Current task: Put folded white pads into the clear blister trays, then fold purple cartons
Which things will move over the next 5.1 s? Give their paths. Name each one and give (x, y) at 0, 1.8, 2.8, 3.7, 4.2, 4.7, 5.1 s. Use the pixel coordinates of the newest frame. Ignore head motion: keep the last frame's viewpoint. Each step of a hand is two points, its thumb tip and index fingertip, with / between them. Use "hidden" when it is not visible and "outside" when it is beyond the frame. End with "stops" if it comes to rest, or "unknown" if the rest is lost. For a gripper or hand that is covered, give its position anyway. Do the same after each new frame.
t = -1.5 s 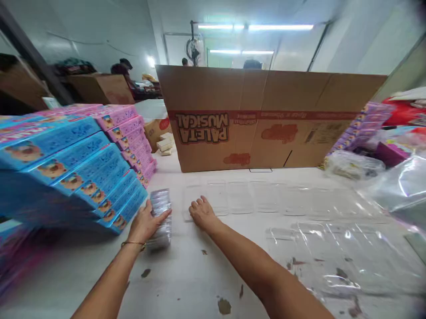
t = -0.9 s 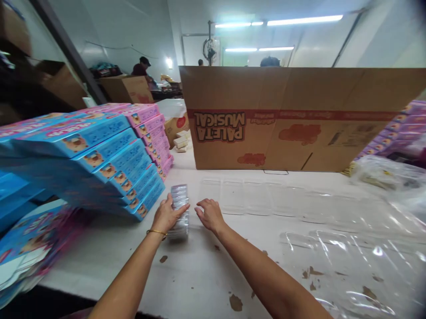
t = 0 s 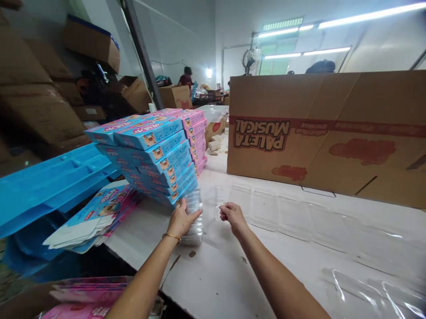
stack of clear blister trays: (193, 217) (260, 300) (245, 275) (251, 266) (284, 279) (224, 249) (212, 240)
clear blister tray: (212, 207) (224, 209) stops
clear blister tray: hidden hidden hidden hidden hidden (271, 309) outside
left hand: (202, 211)/(186, 198) outside/(254, 284) (275, 302)/(242, 252) (272, 296)/(251, 258) (315, 310)/(278, 257) (241, 268)/(224, 236) (227, 261)/(214, 233)
right hand: (217, 205)/(219, 209) outside outside outside/(272, 317) outside (278, 307)/(276, 305) outside

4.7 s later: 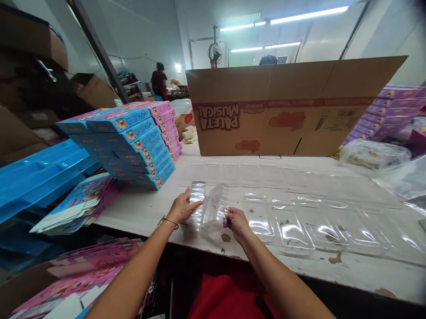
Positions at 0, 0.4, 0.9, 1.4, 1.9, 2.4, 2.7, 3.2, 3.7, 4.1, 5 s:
stack of clear blister trays: (195, 204) (185, 199) (155, 206) stops
clear blister tray: (216, 211) (216, 212) (218, 206) (227, 210) stops
clear blister tray: hidden hidden hidden hidden (210, 196) (215, 200) (211, 202) (202, 206) (206, 210) (206, 211) (202, 208)
clear blister tray: hidden hidden hidden (204, 190) hidden hidden hidden hidden (185, 202) (186, 208) (180, 203)
left hand: (200, 201)/(190, 189) (191, 199)/(182, 187) (217, 211)/(212, 197) (207, 197)/(200, 186) (201, 203)/(200, 191) (203, 207)/(202, 194) (206, 215)/(201, 198) (199, 214)/(194, 197) (185, 204)/(184, 189) (193, 197)/(192, 190) unknown
right hand: (221, 211)/(222, 213) (219, 213)/(220, 217) (214, 213)/(213, 220) (226, 222)/(224, 210) (207, 207)/(203, 207) (213, 211)/(209, 210) (206, 217)/(203, 218) (198, 221)/(199, 226) (206, 213)/(208, 218) (207, 227)/(203, 216) (361, 226)/(364, 214)

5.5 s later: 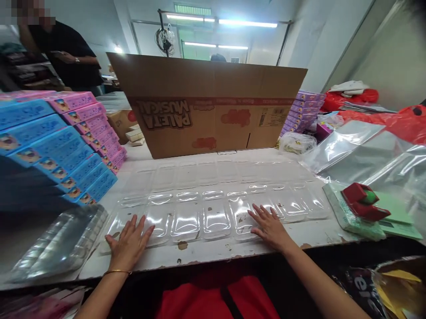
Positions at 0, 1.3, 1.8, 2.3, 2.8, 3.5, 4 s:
stack of clear blister trays: (60, 244) hidden (28, 291) outside outside outside outside
right hand: (256, 227)/(252, 210) (144, 283)/(139, 264) (58, 293)/(87, 241) (78, 295)/(72, 274) outside outside (64, 268)/(68, 273)

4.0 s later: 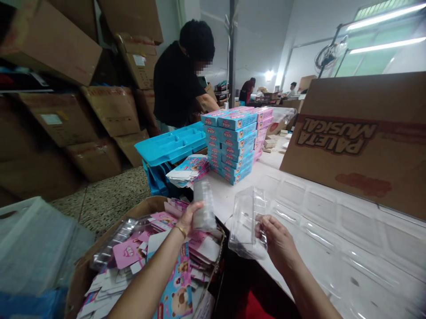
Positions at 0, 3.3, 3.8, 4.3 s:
stack of clear blister trays: (204, 206) (208, 178) stops
clear blister tray: (248, 223) (234, 194) stops
left hand: (203, 203)/(208, 203) (274, 199)/(270, 191) (299, 198)/(292, 189) (411, 248)/(384, 226)
right hand: (264, 219)/(261, 222) outside unknown

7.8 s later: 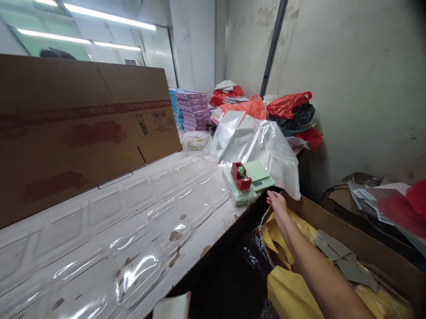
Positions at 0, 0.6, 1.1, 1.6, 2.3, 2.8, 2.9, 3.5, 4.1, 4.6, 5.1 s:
pale green digital scale: (258, 175) (255, 208) (251, 246) (211, 235) (205, 236) stops
folded white pad: hidden hidden (187, 243) (164, 305) outside outside outside outside outside outside outside

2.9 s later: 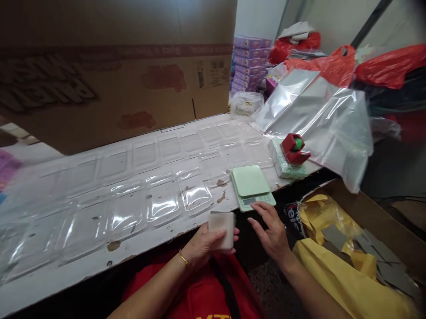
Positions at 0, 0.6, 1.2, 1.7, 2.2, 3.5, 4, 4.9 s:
folded white pad: (222, 230) (214, 228) (216, 227) (219, 233) (235, 232) (218, 232) stops
grey cardboard square: hidden hidden hidden (215, 223) (217, 242) (202, 224) (200, 224) (198, 223)
left hand: (225, 230)/(231, 223) (224, 237)/(230, 239) (220, 234)/(227, 214) (216, 237)/(224, 215) (224, 252)/(229, 239) (216, 231)/(215, 218) (215, 232)/(214, 219) (213, 230)/(210, 217)
right hand: (252, 219)/(251, 203) (228, 232)/(218, 220) (228, 233)/(220, 224) (228, 233)/(220, 233) (246, 222)/(241, 223) (264, 207)/(259, 198) stops

